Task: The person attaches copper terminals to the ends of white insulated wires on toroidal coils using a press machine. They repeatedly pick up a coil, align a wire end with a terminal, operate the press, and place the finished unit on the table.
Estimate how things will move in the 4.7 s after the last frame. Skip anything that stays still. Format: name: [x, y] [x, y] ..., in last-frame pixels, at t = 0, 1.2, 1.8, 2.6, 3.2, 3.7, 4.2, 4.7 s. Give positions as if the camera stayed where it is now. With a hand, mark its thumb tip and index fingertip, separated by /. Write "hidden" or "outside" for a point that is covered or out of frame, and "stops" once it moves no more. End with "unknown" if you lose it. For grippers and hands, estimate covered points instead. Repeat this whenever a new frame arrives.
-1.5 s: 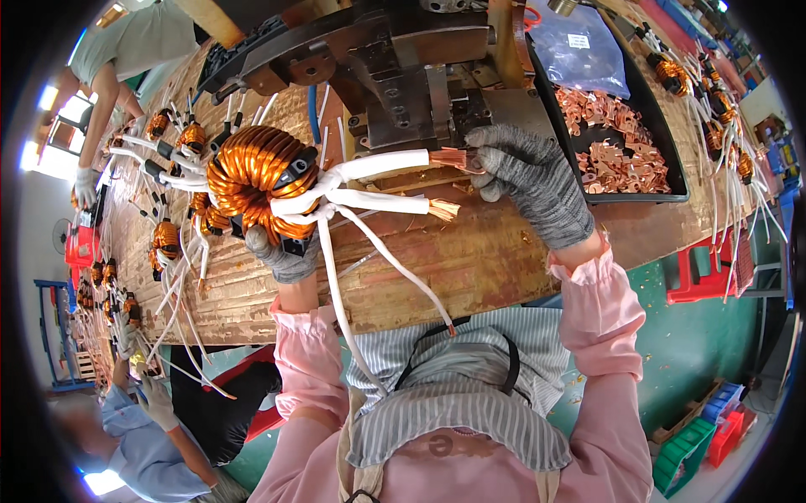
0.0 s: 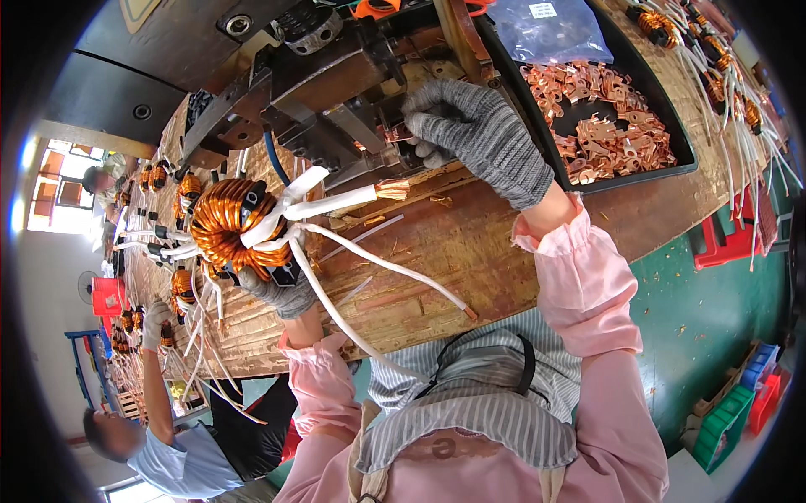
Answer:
toroidal copper coil with white wires: [242, 228] [236, 232] [247, 216] [249, 210] [270, 293] [320, 320] [310, 322] [295, 318]
copper ring terminal: [395, 133] [415, 177] [406, 217] [368, 202] [424, 280] [436, 279] [422, 283] [408, 259]
left hand: [237, 278]/[246, 226] [231, 285]/[244, 229] [246, 262]/[268, 215] [264, 247]/[288, 200] [249, 306]/[268, 259] [288, 345]/[294, 325] [405, 299]/[405, 272] [377, 303]/[381, 277]
right hand: [417, 118]/[407, 112] [510, 86]/[502, 74] [442, 205]/[398, 215] [395, 233]/[368, 229] [438, 281]/[421, 284] [454, 273]/[440, 281] [442, 286]/[426, 280] [426, 284]/[404, 265]

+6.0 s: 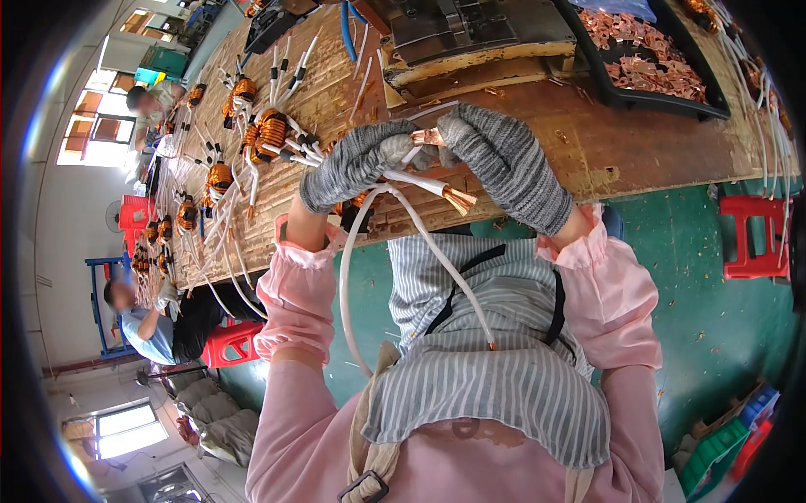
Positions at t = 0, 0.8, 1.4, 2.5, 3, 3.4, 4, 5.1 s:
toroidal copper coil with white wires: [348, 179] [342, 191] [347, 189] [363, 170] [363, 170] [363, 170] [362, 181] [350, 112]
copper ring terminal: [431, 137] [400, 151] [414, 155] [493, 172] [493, 172] [493, 172] [499, 206] [499, 31]
left hand: [395, 155]/[408, 130] [371, 171]/[383, 153] [383, 164]/[396, 153] [367, 255]/[377, 211] [395, 309]/[367, 251] [357, 294]/[336, 245] [299, 259]/[329, 238] [297, 161]/[328, 123]
right hand: [460, 150]/[442, 120] [423, 155]/[411, 138] [437, 176]/[431, 136] [526, 195]/[514, 197] [419, 273]/[416, 277] [344, 256]/[352, 270] [369, 289]/[373, 285] [420, 162]/[409, 176]

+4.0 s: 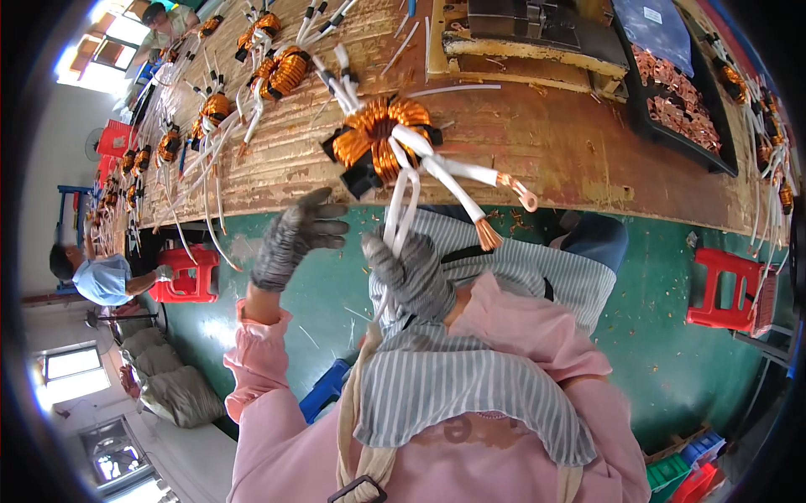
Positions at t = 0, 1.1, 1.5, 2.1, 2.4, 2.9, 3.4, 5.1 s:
toroidal copper coil with white wires: [383, 137] [393, 63] [376, 57] [382, 67] [426, 88] [489, 119] [509, 117] [551, 123]
copper ring terminal: [523, 194] [565, 36] [539, 20] [549, 32] [587, 43] [593, 55] [600, 60] [599, 63]
left hand: [293, 205]/[326, 192] [326, 95]/[363, 69] [312, 87]/[344, 63] [319, 104]/[344, 75] [371, 133]/[387, 100] [473, 153]/[468, 125] [472, 187]/[460, 149] [541, 107]/[550, 90]
right hand: [366, 253]/[368, 250] [476, 125]/[453, 138] [452, 81]/[441, 118] [490, 118]/[461, 128] [554, 147]/[532, 176] [601, 145]/[584, 149] [607, 154]/[592, 149] unknown

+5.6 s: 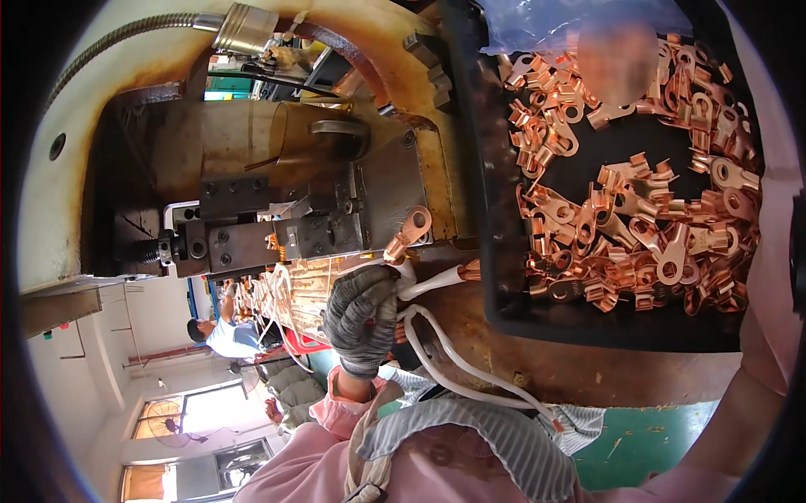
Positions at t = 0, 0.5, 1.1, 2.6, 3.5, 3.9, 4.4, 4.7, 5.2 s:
toroidal copper coil with white wires: [392, 331] [392, 331] [377, 326] [382, 348] [452, 308] stops
copper ring terminal: [442, 215] [447, 214] [409, 234] [355, 278] [462, 183] [471, 176] [456, 182] [454, 175] [463, 179]
claw hammer with wooden handle: hidden hidden hidden [503, 302] [483, 300] [486, 332] [402, 354] [501, 279] [467, 316]

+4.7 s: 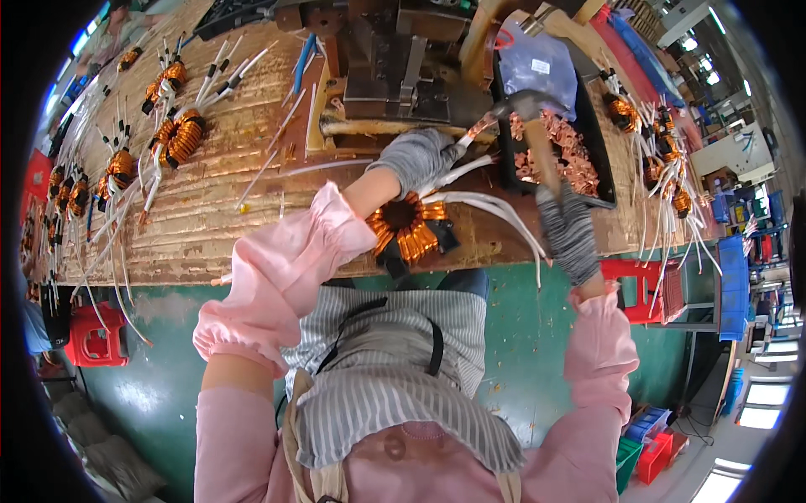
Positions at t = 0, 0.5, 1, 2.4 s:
copper ring terminal: [484, 123] [486, 127] [488, 126] [500, 130]
claw hammer with wooden handle: [543, 153] [546, 156] [559, 160] [584, 183]
right hand: [552, 202]/[563, 194] [548, 202]/[559, 188] [561, 197]/[554, 209] [504, 125]/[500, 128]

